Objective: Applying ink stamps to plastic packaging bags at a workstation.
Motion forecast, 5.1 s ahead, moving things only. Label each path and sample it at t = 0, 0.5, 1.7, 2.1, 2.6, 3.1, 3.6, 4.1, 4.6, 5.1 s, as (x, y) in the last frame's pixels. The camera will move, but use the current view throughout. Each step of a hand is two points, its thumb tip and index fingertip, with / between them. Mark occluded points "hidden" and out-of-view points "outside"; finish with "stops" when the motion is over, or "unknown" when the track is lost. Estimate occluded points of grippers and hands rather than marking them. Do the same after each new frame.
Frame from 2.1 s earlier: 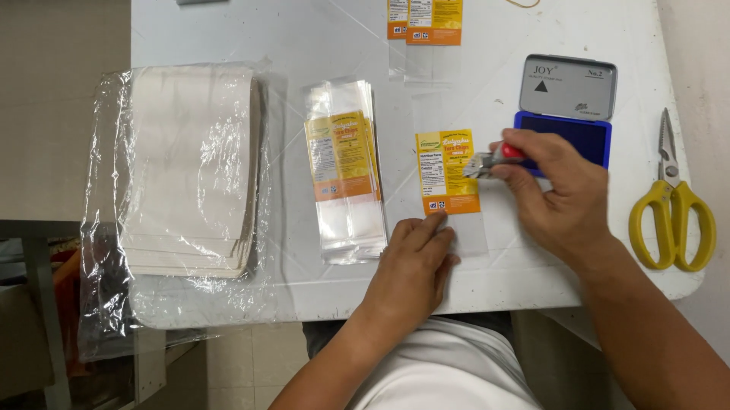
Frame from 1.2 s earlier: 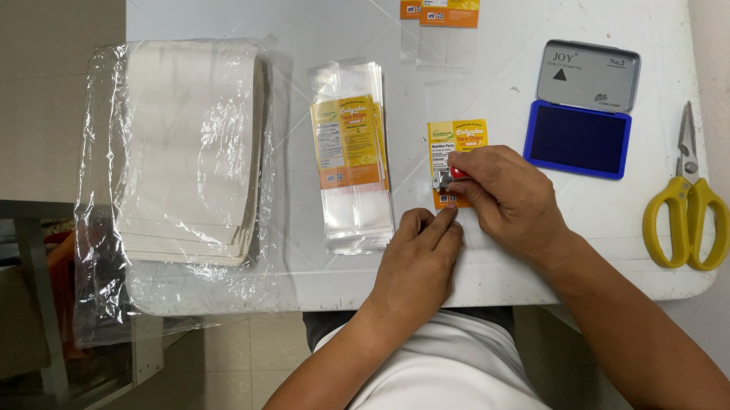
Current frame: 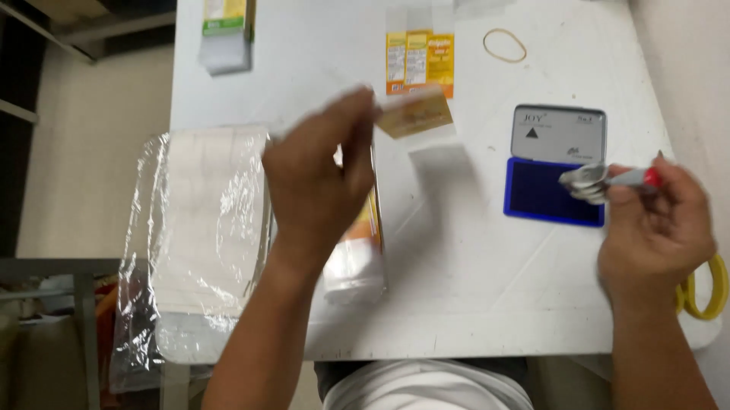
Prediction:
date stamp with red-tipped handle: (608, 181) (584, 186) (598, 187) (575, 182) (536, 189) (443, 221) (439, 224) (439, 226) (568, 185) (630, 218)
clear bag with yellow-orange label: (413, 114) (413, 18) (359, 76) stops
clear bag with yellow-orange label: (360, 228) (360, 228) (338, 219) (361, 227) (444, 213) (446, 214) (447, 213) (447, 212) (452, 214) outside
left hand: (361, 114)/(370, 102) (380, 39)/(384, 18) (350, 299)/(360, 273) (374, 312)/(400, 278) (459, 292)/(470, 278) (470, 295)/(476, 280) (470, 296)/(475, 281) (470, 296)/(476, 283) (456, 295)/(475, 281) outside
right hand: (618, 182)/(658, 161) (587, 191)/(617, 171) (603, 190)/(636, 166) (578, 181)/(593, 163) (540, 191)/(554, 166) (448, 227)/(442, 207) (442, 227)/(436, 208) (442, 231)/(436, 212) (578, 189)/(612, 165) (638, 225)/(648, 208)

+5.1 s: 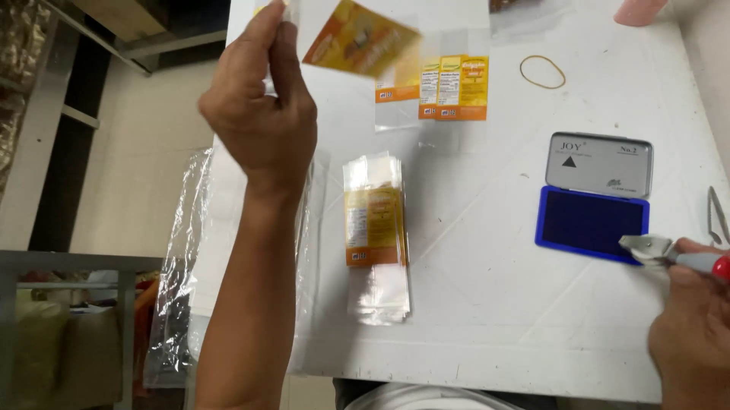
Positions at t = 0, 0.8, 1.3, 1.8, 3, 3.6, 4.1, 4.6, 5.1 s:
date stamp with red-tipped handle: (675, 256) (644, 256) (646, 239) (609, 215) (457, 249) (460, 251) (636, 243) (623, 244) (619, 242)
clear bag with yellow-orange label: (359, 40) (350, 92) stops
clear bag with yellow-orange label: (372, 227) (372, 227) (371, 243) (472, 238) (468, 240) (471, 243) (452, 221) (329, 27) (312, 72)
left hand: (281, 29)/(278, 8) (366, 274)/(383, 238) (346, 302)/(370, 287) (474, 321)/(489, 304) (482, 325)/(490, 306) (482, 324)/(492, 306) (407, 257)/(420, 236) (299, 50)/(306, 46) (296, 128)/(311, 112)
right hand: (684, 264)/(696, 247) (653, 269)/(686, 254) (652, 244)/(683, 225) (615, 213)/(627, 198) (462, 251)/(458, 232) (464, 256)/(460, 240) (648, 248)/(683, 238) (625, 245)/(664, 225) (620, 248)/(652, 225)

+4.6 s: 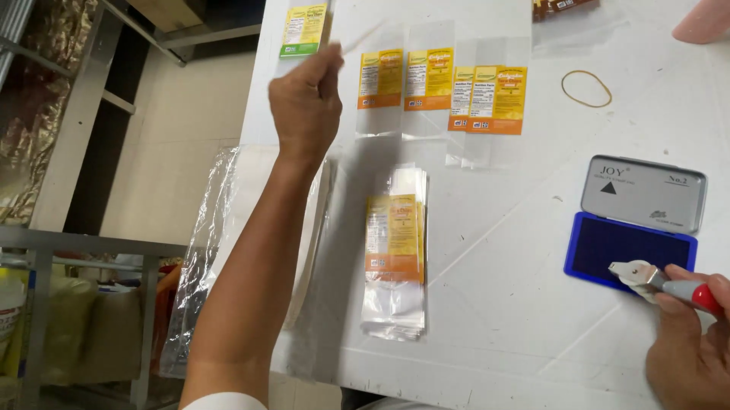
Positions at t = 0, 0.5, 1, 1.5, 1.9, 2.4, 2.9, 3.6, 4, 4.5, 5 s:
date stamp with red-tipped handle: (665, 285) (660, 282) (661, 276) (676, 274) (658, 255) (559, 275) (503, 286) (500, 285) (640, 291) (627, 293) (632, 285)
clear bag with yellow-orange label: (365, 36) (343, 77) (346, 84) stops
clear bag with yellow-orange label: (392, 237) (392, 237) (392, 237) (397, 248) (406, 242) (505, 280) (499, 281) (497, 286) (489, 311) outside outside
left hand: (333, 58)/(340, 54) (323, 132)/(339, 116) (377, 304)/(404, 277) (364, 335)/(389, 315) (386, 335)/(404, 314) (514, 376)/(523, 360) (509, 374)/(521, 358) (508, 374)/(521, 359) (492, 361)/(506, 348) outside (391, 43)/(398, 41)
right hand: (668, 286)/(716, 270) (661, 288)/(702, 268) (670, 288)/(711, 270) (684, 277)/(712, 261) (663, 256)/(688, 237) (567, 284)/(577, 258) (509, 292)/(509, 275) (514, 291)/(509, 278) (649, 295)/(690, 283) (631, 295)/(654, 284) unknown

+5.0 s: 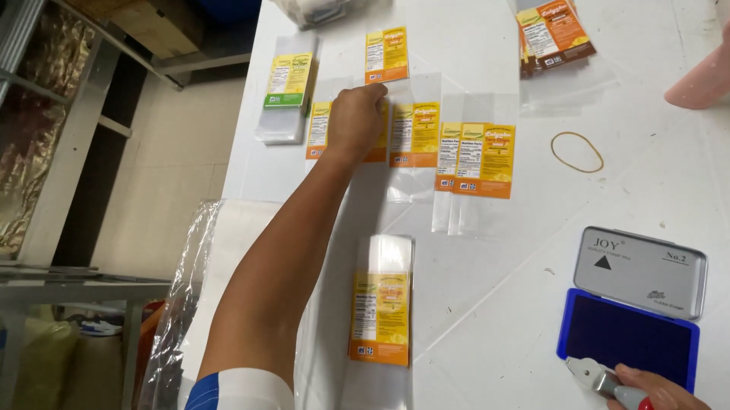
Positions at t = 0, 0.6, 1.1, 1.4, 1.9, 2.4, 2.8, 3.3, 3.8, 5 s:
date stamp with red-tipped handle: (622, 385) (628, 381) (671, 388) (645, 352) (508, 369) (468, 369) (464, 366) (477, 371) (628, 386) (614, 371)
clear bag with yellow-orange label: (387, 55) (382, 72) stops
clear bag with yellow-orange label: (380, 318) (380, 318) (376, 332) (467, 339) (490, 337) (490, 334) (487, 334) (489, 336) (447, 256) (433, 65)
left hand: (372, 102)/(379, 101) (376, 379)/(374, 354) outside/(368, 407) outside outside outside outside outside (367, 293)/(386, 280) (407, 240)/(415, 220)

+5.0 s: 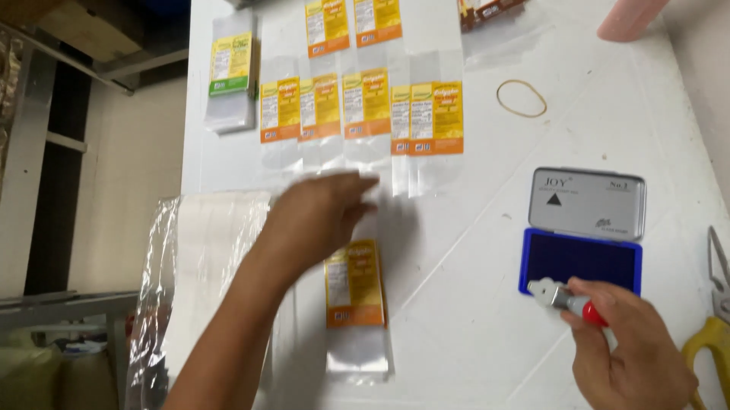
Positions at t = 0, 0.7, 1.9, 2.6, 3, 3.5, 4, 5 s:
date stamp with red-tipped handle: (567, 300) (584, 280) (431, 323) (425, 319) (430, 322) (628, 299) (581, 301) (594, 294)
clear bag with yellow-orange label: (354, 284) (353, 284) (453, 287) (451, 286) (451, 288) (431, 268) outside (410, 7)
left hand: (365, 207)/(371, 187) (352, 385)/(359, 358) (459, 392)/(466, 375) (456, 391)/(464, 373) (460, 393)/(466, 376) (362, 338)/(371, 320) outside (353, 349)/(363, 310)
right hand: (573, 312)/(591, 286) (590, 282)/(609, 262) (437, 326)/(429, 307) (427, 323)/(421, 303) (437, 326)/(435, 307) (636, 305)/(677, 296) (584, 316)/(587, 282) (599, 296)/(632, 289)

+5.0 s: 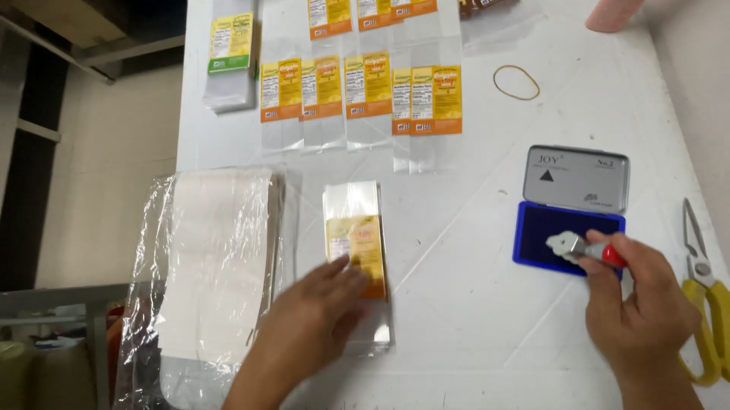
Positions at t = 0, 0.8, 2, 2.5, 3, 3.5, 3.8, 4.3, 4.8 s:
date stamp with red-tipped handle: (585, 249) (577, 234) (430, 277) (431, 281) (596, 226) (560, 246) (571, 260) (560, 232) (567, 229)
clear bag with yellow-orange label: (355, 256) (393, 266) (440, 260) (437, 262) (368, 208) outside (283, 8) (274, 4) hidden
left hand: (359, 309)/(369, 271) (396, 360)/(412, 335) (457, 350)/(470, 332) (456, 353)/(469, 335) (312, 220)/(333, 197) outside (288, 47)/(295, 40) (261, 94)/(279, 73) (354, 378)/(358, 321)
right hand: (590, 251)/(620, 241) (582, 236)/(597, 217) (438, 279)/(432, 265) (442, 281)/(431, 269) (605, 234)/(638, 209) (562, 264)/(579, 227) (568, 263)/(571, 230) (565, 241)/(590, 216) (576, 234)/(602, 210)

